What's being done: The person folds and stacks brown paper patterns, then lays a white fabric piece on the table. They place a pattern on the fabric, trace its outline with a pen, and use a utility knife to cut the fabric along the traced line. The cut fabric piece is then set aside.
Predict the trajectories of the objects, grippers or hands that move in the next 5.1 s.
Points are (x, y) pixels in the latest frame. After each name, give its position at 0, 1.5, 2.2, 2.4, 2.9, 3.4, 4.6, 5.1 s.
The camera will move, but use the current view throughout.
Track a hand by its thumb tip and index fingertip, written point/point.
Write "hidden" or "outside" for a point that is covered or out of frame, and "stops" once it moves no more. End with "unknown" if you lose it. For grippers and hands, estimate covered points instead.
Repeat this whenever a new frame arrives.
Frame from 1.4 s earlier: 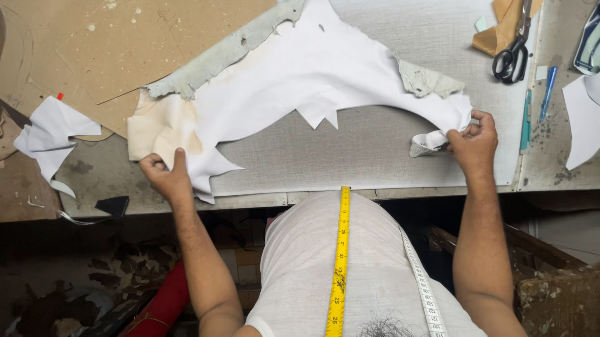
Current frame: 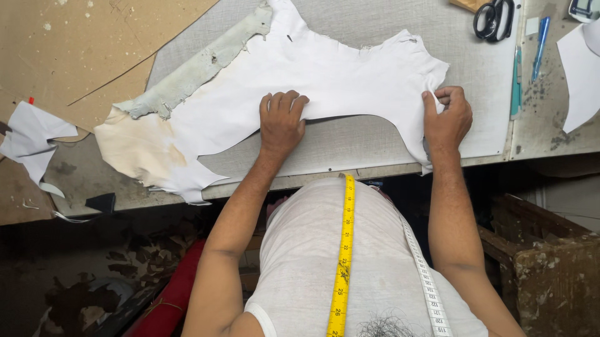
large white fabric piece: (267, 84) (242, 101) stops
curved brown paper pattern: (468, 5) outside (386, 93) (377, 107) (356, 130) (346, 120) (334, 113) (328, 117)
black-handled scissors: (496, 15) outside (490, 27) stops
left hand: (299, 117)/(303, 99) (367, 50)/(371, 40) (307, 144)/(312, 134) (305, 137)/(304, 126) (298, 88)/(291, 68) (307, 103)/(302, 85) (315, 124)/(297, 79) (322, 116)/(290, 82)
right hand: (423, 95)/(437, 94) (483, 15)/outside (413, 84)/(413, 78) (409, 97)/(411, 92) (395, 137)/(416, 121) (379, 129)/(402, 115) (396, 134)/(401, 127) (406, 122)/(414, 115)

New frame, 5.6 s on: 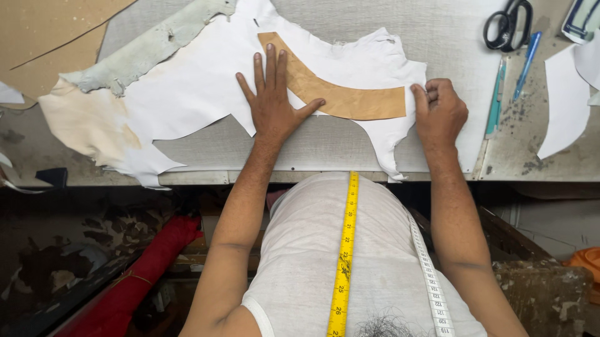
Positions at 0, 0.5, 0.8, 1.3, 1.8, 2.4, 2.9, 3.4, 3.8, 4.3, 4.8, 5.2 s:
teal utility knife: (496, 100) (496, 100) (496, 100) (496, 100) (496, 100) (496, 100) (496, 100) (496, 100) (496, 100) (496, 100) (493, 132) (420, 66)
left hand: (325, 104)/(281, 53) (321, 105)/(278, 54) (318, 101)/(276, 55) (316, 100)/(280, 57) (313, 99)/(284, 62) (321, 104)/(283, 56) (315, 103)/(273, 56) (322, 104)/(283, 54) (319, 109)/(278, 59) (318, 112)/(277, 60) (316, 113)/(270, 60) (317, 115)/(269, 61)
right hand: (417, 87)/(428, 89) (408, 104)/(409, 97) (383, 121)/(378, 113) (390, 127)/(382, 118) (390, 125)/(381, 117) (391, 128)/(385, 120) (479, 100)/(480, 85) (532, 88)/(544, 76) (506, 108)/(518, 95) (507, 118)/(514, 113) (498, 110)/(509, 103) (422, 53)/(422, 31)

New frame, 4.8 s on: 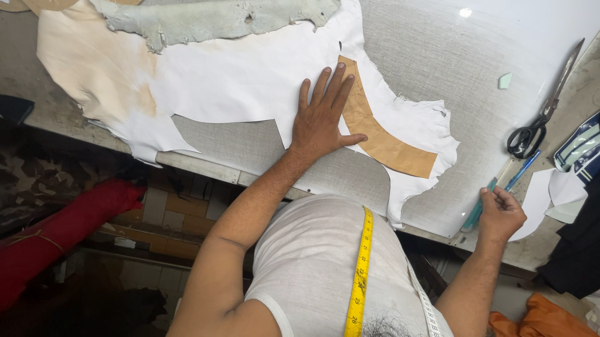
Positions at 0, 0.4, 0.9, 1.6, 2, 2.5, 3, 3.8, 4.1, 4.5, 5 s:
teal utility knife: (479, 206) (469, 138) (381, 69) (358, 59) (355, 57) (403, 78) (449, 176) (420, 189) (425, 187) (426, 181) (417, 137)
left hand: (365, 140)/(349, 78) (365, 142)/(348, 79) (367, 141)/(351, 77) (367, 140)/(352, 76) (367, 141)/(351, 77) (368, 140)/(352, 75) (371, 138)/(355, 76) (385, 136)/(372, 76) (386, 139)/(372, 79) stops
right hand: (485, 190)/(494, 188) (472, 129)/(477, 113) (378, 75)/(376, 59) (358, 63)/(356, 51) (360, 65)/(354, 54) (409, 82)/(405, 74) (435, 170)/(441, 162) (403, 182)/(408, 174) (407, 184)/(412, 175) (406, 180)/(416, 166) (401, 138)/(410, 122)

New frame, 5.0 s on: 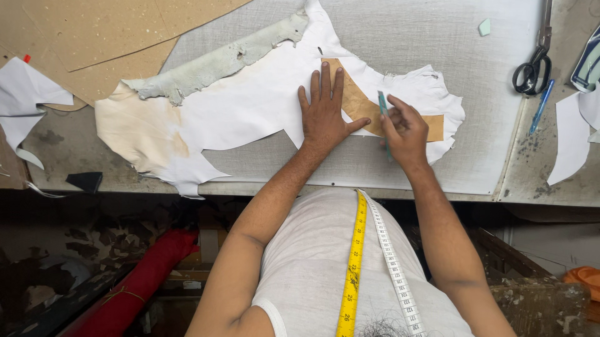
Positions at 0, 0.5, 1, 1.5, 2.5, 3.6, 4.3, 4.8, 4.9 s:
teal utility knife: (384, 114) (358, 75) (354, 73) (369, 63) (351, 73) (368, 106) (408, 122) (442, 124) (447, 126)
right hand: (383, 117)/(387, 98) (353, 81)/(354, 65) (349, 78)/(350, 62) (368, 71)/(368, 54) (347, 77)/(347, 63) (364, 106)/(362, 99) (414, 126)/(408, 121) (449, 125)/(447, 127) (456, 126)/(454, 127)

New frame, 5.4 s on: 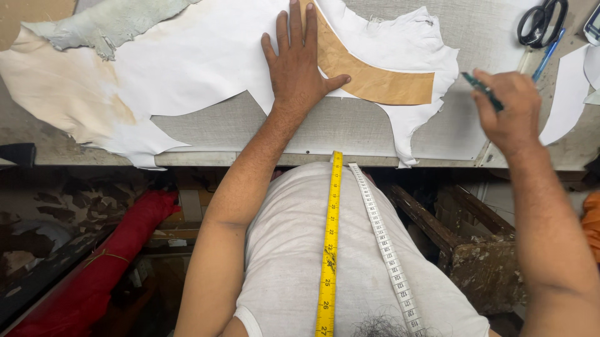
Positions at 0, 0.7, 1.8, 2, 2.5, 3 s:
teal utility knife: (483, 91) (382, 105) (456, 99) (449, 90) (437, 117) (450, 125)
left hand: (347, 81)/(308, 10) (345, 81)/(307, 11) (349, 80)/(314, 6) (350, 79)/(315, 5) (351, 81)/(316, 8) (361, 76)/outside
right hand: (469, 95)/(467, 85) (388, 109)/(380, 100) (452, 107)/(461, 88) (441, 95)/(452, 79) (437, 111)/(440, 103) (429, 121)/(437, 101)

